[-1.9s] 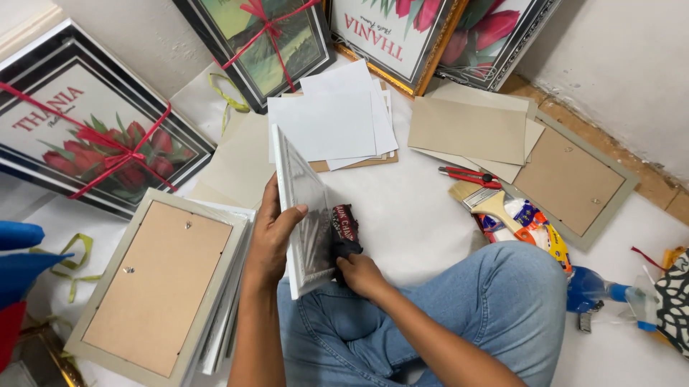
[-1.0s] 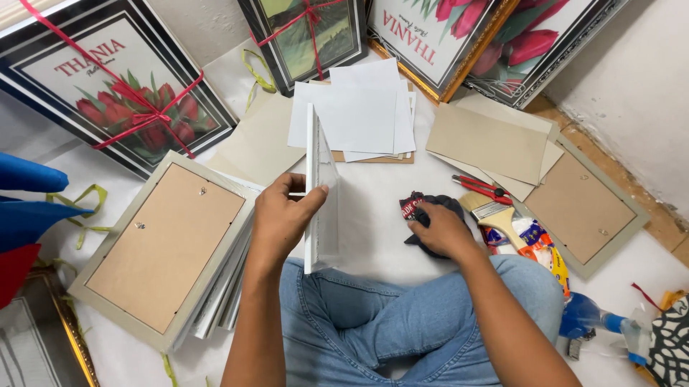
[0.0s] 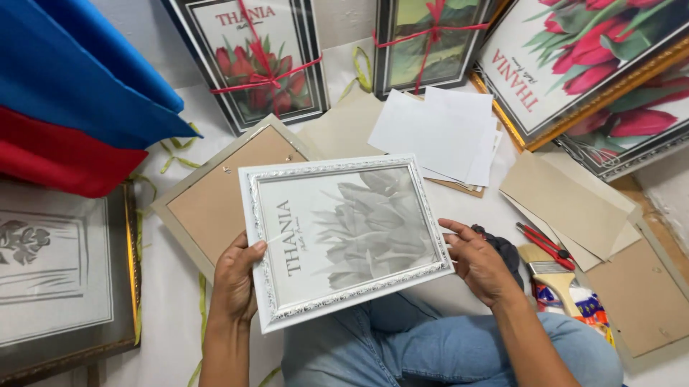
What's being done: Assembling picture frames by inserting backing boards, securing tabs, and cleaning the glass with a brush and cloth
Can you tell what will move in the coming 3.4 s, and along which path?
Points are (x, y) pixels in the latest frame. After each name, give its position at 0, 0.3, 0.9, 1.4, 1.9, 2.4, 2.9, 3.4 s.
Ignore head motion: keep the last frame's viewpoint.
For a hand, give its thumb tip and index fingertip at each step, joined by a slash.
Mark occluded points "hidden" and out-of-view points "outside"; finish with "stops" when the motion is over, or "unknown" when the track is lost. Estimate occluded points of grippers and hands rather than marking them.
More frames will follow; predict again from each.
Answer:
white ornate picture frame with grey tulip print: (344, 236) (287, 229) (237, 206) (245, 207) (252, 185) stops
dark cloth with red print: (501, 253) (501, 253) (501, 253) (501, 253) (501, 253) (497, 287) (514, 290) (514, 290)
left hand: (260, 249)/(268, 227) (206, 277)/(200, 254) (168, 253)/(170, 244) (182, 249)/(170, 245) (169, 254)/(136, 263) (398, 228)/(397, 207) (414, 237)/(405, 225) (413, 236)/(404, 226)
right hand: (449, 239)/(437, 222) (385, 212)/(373, 191) (307, 163)/(304, 152) (310, 163)/(311, 154) (337, 173)/(352, 151) (493, 284)/(491, 278) (636, 275)/(642, 289) (657, 330)/(679, 365)

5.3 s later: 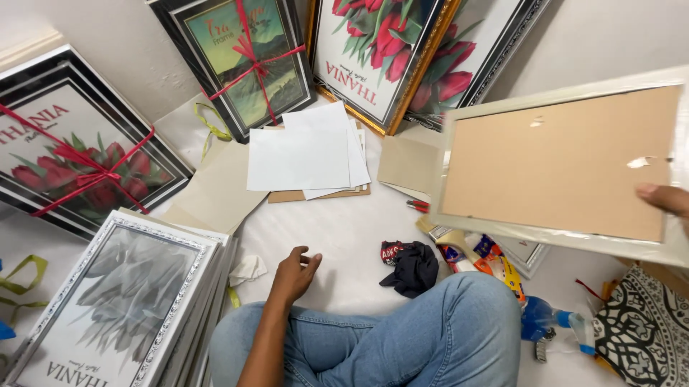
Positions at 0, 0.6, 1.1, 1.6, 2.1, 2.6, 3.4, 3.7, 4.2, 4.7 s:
beige-backed picture frame: hidden (324, 221) (311, 249) (336, 251) (340, 252) (348, 251) (348, 244) (346, 246) (347, 245) (343, 241)
brown backing board: hidden (324, 221) (311, 249) (336, 251) (340, 252) (348, 251) (348, 244) (346, 246) (347, 245) (343, 241)
red utility knife: (419, 205) (419, 205) (419, 205) (419, 205) (419, 205) (422, 213) (408, 227) (414, 218) (414, 233) (392, 214)
left hand: (315, 254)/(303, 250) (264, 212)/(251, 218) (265, 223)/(241, 235) (282, 239)/(270, 251) (279, 239)/(269, 242) (281, 251)/(271, 255) (283, 249)/(274, 253) (282, 249)/(274, 255) (281, 249)/(274, 257) (280, 245)/(269, 250)

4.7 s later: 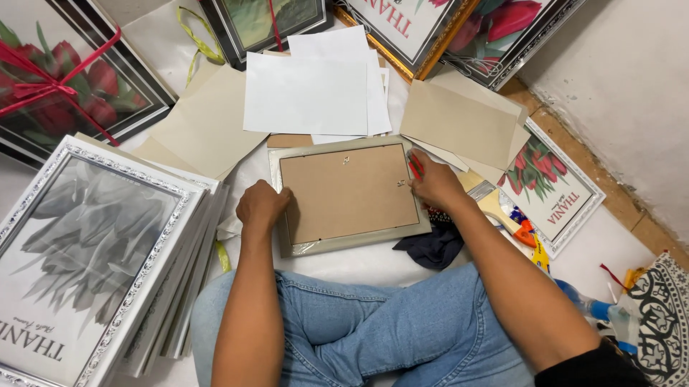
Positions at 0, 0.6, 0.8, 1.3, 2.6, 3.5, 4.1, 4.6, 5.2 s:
red utility knife: (418, 172) (402, 161) (403, 163) (428, 242) (269, 254) hidden hidden hidden (383, 139)
right hand: (411, 181)/(417, 154) (405, 169)/(403, 147) (407, 175)/(407, 153) (426, 241)/(418, 222) (291, 247)/(290, 224) (389, 235)/(356, 231) (420, 196)/(394, 191) (315, 159)/(293, 154) (423, 151)/(399, 144)

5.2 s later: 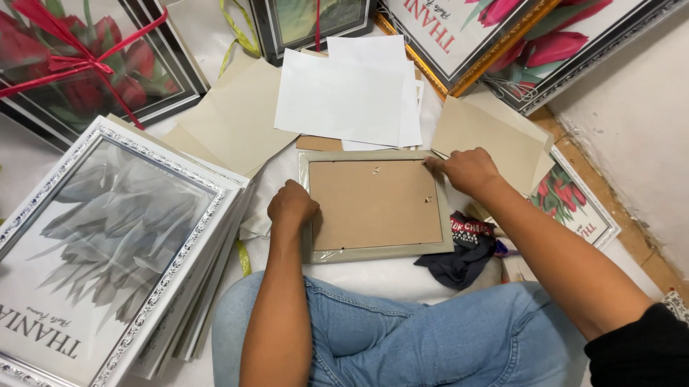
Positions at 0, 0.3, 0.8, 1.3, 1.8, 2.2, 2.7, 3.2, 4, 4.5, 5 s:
red utility knife: (436, 161) (475, 207) (494, 243) stops
right hand: (453, 170)/(429, 160) (468, 213)/(459, 186) (480, 214)/(478, 203) (438, 203)/(446, 201) (437, 202)/(451, 204) (433, 206)/(451, 207) (431, 208)/(450, 207) (430, 205)/(447, 206) (433, 213)/(432, 211) stops

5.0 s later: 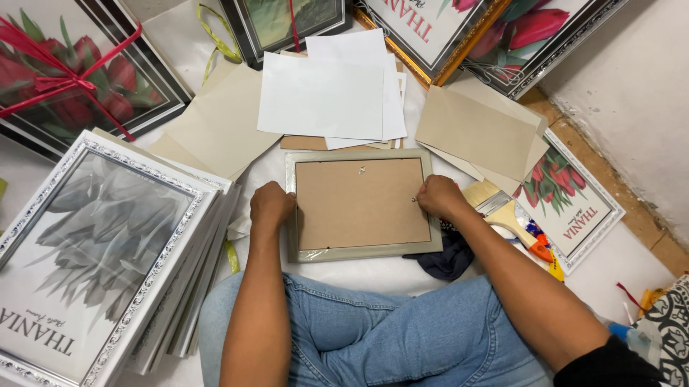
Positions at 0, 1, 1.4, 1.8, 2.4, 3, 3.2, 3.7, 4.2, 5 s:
red utility knife: (462, 230) (462, 230) (462, 230) (462, 230) (462, 230) (462, 230) (462, 230) (461, 202) (438, 192) (454, 193)
right hand: (424, 198)/(422, 200) (429, 201)/(425, 198) (418, 204)/(420, 200) (422, 200)/(421, 202) (424, 204)/(421, 200) (422, 202)/(422, 200) (422, 203)/(423, 200) (452, 196)/(464, 181) (432, 194)/(440, 193) (429, 194)/(434, 193)

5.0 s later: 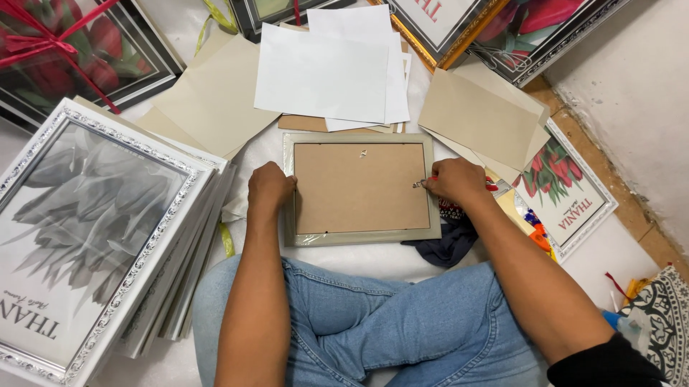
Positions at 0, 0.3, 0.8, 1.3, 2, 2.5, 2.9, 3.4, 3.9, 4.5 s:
brown backing board: (361, 188) (360, 189) (363, 187) (360, 189) (362, 187) (363, 188) (365, 187) (367, 187) (371, 182) (402, 113)
red utility knife: (458, 182) (458, 185) hidden hidden hidden (460, 219) (452, 219) (463, 215) (465, 202) (481, 170)
left hand: (291, 180)/(276, 179) (291, 181)/(276, 180) (293, 179)/(281, 176) (290, 180)/(281, 175) (294, 181)/(282, 177) (294, 179)/(281, 175) (294, 179)/(282, 175) (294, 180)/(282, 176) (301, 183)/(281, 173) (301, 192)/(281, 173)
right hand: (430, 182)/(435, 181) (420, 185)/(434, 187) (419, 182)/(437, 189) (417, 187)/(431, 193) (407, 173)/(415, 182) (426, 182)/(431, 185) (418, 173)/(431, 178) (422, 174)/(431, 176) (428, 168)/(430, 167) (470, 126)/(473, 122)

